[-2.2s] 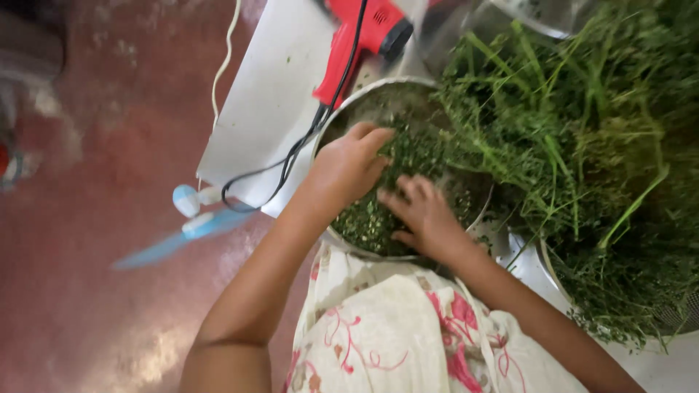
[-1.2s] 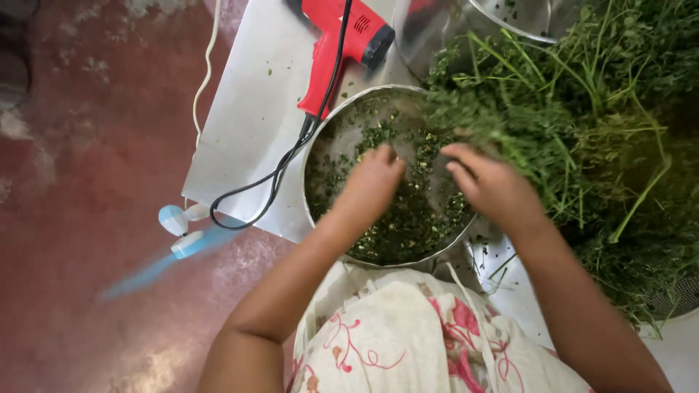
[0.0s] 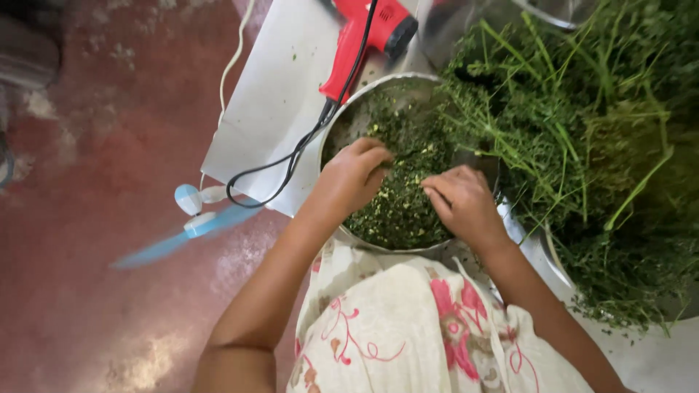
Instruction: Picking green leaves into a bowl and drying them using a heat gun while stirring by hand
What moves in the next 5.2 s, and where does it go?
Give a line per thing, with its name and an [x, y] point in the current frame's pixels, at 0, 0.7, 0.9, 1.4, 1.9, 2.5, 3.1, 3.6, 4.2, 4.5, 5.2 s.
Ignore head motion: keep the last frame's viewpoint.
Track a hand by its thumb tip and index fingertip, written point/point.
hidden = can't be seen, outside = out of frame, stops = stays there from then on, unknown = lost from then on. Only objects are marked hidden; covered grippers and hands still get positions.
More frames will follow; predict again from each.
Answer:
heap of small loose green leaves: [402, 180] [402, 162] [401, 172] [400, 166] [408, 175] [408, 177] [408, 177] [408, 177] [413, 173] [410, 159] [401, 144]
left hand: [383, 171]/[391, 157] [385, 204]/[389, 196] [385, 182]/[386, 179] [378, 217]/[370, 189] [379, 189]/[383, 176] [331, 310]/[325, 282] [320, 324]/[311, 352] [327, 253]/[317, 261] [379, 180]/[376, 170] [395, 194]/[395, 188] [411, 198]/[416, 164]
right hand: [426, 193]/[422, 185] [412, 213]/[405, 189] [420, 203]/[417, 197] [413, 238]/[399, 200] [443, 200]/[435, 188] [543, 326]/[535, 297] unknown

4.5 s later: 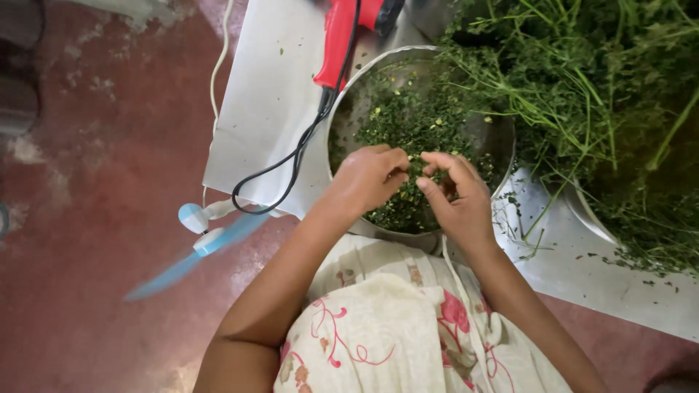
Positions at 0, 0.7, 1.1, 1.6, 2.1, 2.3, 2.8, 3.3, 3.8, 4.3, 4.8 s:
heap of small loose green leaves: [415, 136] [404, 122] [410, 137] [407, 151] [413, 130] [414, 129] [418, 152] [418, 151] [414, 137] [413, 147] [411, 150]
left hand: [404, 177]/[404, 170] [424, 176]/[422, 141] [410, 163]/[407, 155] [380, 146]/[378, 139] [422, 171]/[421, 153] [420, 170]/[419, 165] [384, 157]/[381, 148] [372, 168]/[385, 160] [379, 173]/[387, 150] [392, 140]/[398, 104] [405, 124]/[407, 116]
right hand: [418, 179]/[423, 156] [416, 157]/[418, 160] [414, 159]/[417, 164] [438, 159]/[439, 163] [432, 164]/[431, 167] [422, 168]/[424, 171] [459, 176]/[461, 178] [513, 218]/[511, 209] [400, 190]/[398, 167] [427, 176]/[428, 158] [416, 186]/[419, 159]

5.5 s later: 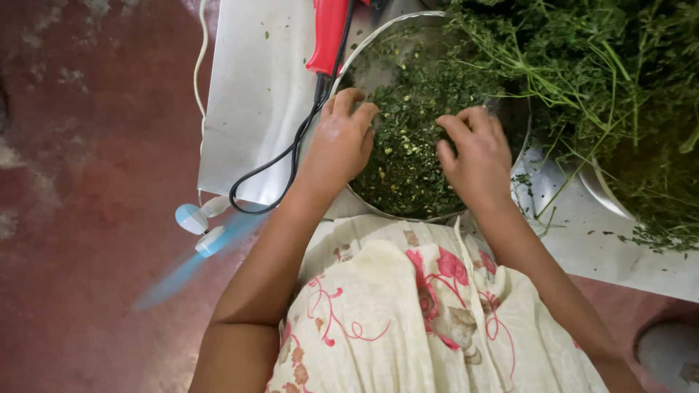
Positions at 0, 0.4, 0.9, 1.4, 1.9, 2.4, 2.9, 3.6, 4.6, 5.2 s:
red heat gun: [333, 22] [333, 22] [333, 22] [333, 22] [333, 22] outside [289, 51] outside [335, 233] [331, 246]
heap of small loose green leaves: [410, 136] [429, 142] [418, 130] [425, 132] [433, 126] [420, 135] [440, 135] [424, 145] [418, 140] [428, 151]
left hand: [374, 136]/[377, 111] [403, 176]/[422, 125] [391, 142]/[392, 125] [387, 149]/[397, 126] [324, 54]/[326, 35] [333, 20]/outside [300, 103]/[285, 55] outside/[264, 265] [327, 268]/[324, 277] [327, 263]/[332, 258]
right hand: [441, 146]/[437, 125] [454, 138]/[451, 114] [417, 180]/[417, 152] [459, 136]/[456, 117] [409, 188]/[399, 185] [432, 181]/[421, 166] [404, 187]/[392, 168] [434, 185]/[430, 151] [427, 146]/[420, 127] [392, 159]/[382, 133]

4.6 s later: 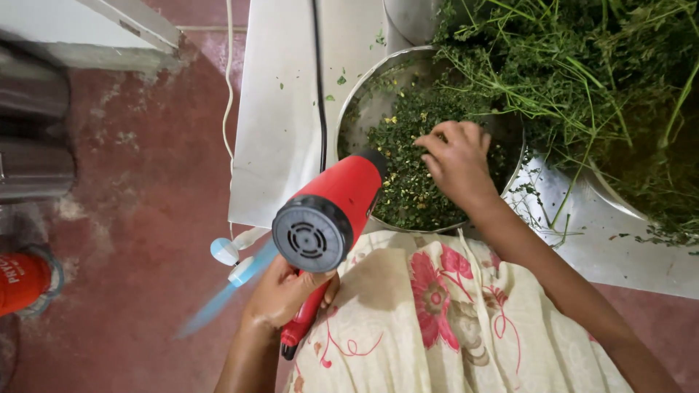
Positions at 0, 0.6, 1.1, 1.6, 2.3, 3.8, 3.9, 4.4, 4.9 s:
red heat gun: [325, 218] [314, 223] [309, 234] [297, 240] [279, 235] [322, 239] [323, 240] [317, 226] [308, 230]
left hand: [334, 266]/[333, 276] [331, 258]/[338, 258] [337, 274]/[337, 283] [326, 274]/[328, 278] [318, 278]/[321, 275] [332, 286]/[333, 278] [333, 286]/[338, 278] [327, 274]/[331, 270] [321, 284]/[326, 280]
right hand: [426, 160]/[417, 143] [395, 175]/[384, 152] [438, 145]/[428, 137] [408, 201]/[400, 191] [402, 166]/[389, 156] [435, 169]/[433, 144] [435, 169]/[433, 145] [400, 204]/[387, 170] [420, 163]/[418, 150]

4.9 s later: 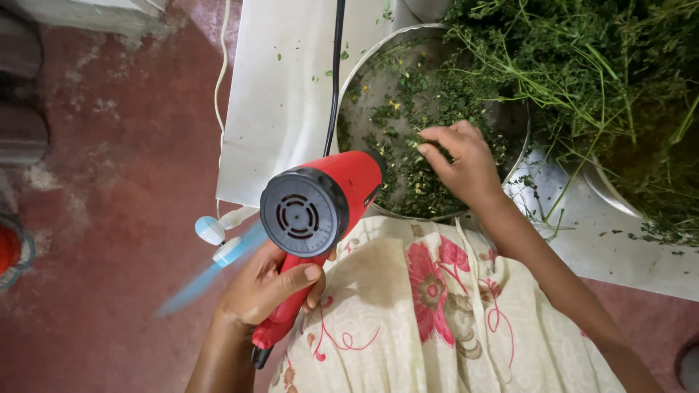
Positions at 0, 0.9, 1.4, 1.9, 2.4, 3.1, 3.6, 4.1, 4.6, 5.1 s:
red heat gun: [317, 210] [320, 197] [316, 195] [313, 194] [311, 183] [314, 190] [320, 188] [320, 190] [325, 187] [352, 163]
left hand: [319, 269]/[323, 264] [326, 258]/[330, 251] [322, 258]/[326, 249] [323, 258]/[327, 250] [322, 246]/[329, 235] [326, 249]/[334, 240] [328, 251]/[339, 238] [326, 255]/[337, 247] [332, 254]/[344, 242] [358, 233]/[365, 227]
right hand: [423, 148]/[422, 134] [415, 173]/[415, 138] [404, 173]/[400, 132] [419, 126]/[416, 96] [412, 147]/[404, 137] [406, 158]/[411, 122] [423, 140]/[421, 124] [419, 148]/[412, 125] [469, 125]/[464, 115] [439, 195]/[444, 139]

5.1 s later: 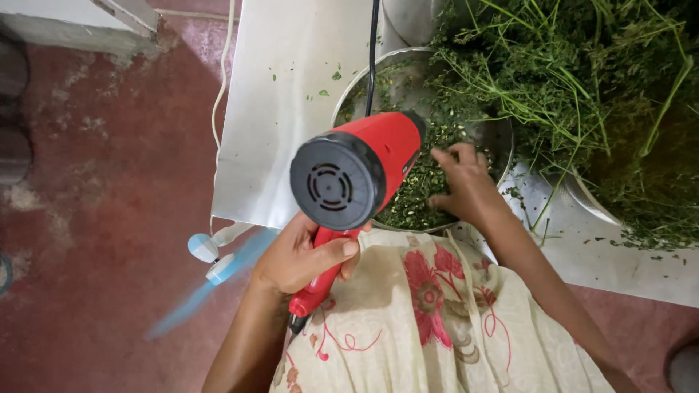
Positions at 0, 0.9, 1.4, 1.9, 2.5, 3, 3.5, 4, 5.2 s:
red heat gun: [351, 178] [299, 184] [292, 177] [313, 202] [327, 190] [314, 195] [320, 189] [313, 193] [311, 211]
heap of small loose green leaves: [428, 169] [425, 148] [421, 145] [412, 161] [417, 165] [417, 172] [426, 158] [417, 162] [414, 178]
left hand: [358, 245]/[365, 239] [318, 248]/[328, 226] [316, 242]/[328, 222] [327, 260]/[330, 249] [340, 256]/[348, 239] [328, 257]/[334, 246] [335, 254]/[340, 244] [328, 255]/[336, 246] [318, 270]/[314, 271]
right hand: [431, 207]/[434, 153] [382, 197]/[377, 188] [371, 193]/[357, 173] [424, 169]/[430, 144] [415, 168]/[426, 129] [412, 151]/[412, 123] [397, 189]/[390, 142] [426, 139]/[421, 109] [415, 147]/[409, 137]

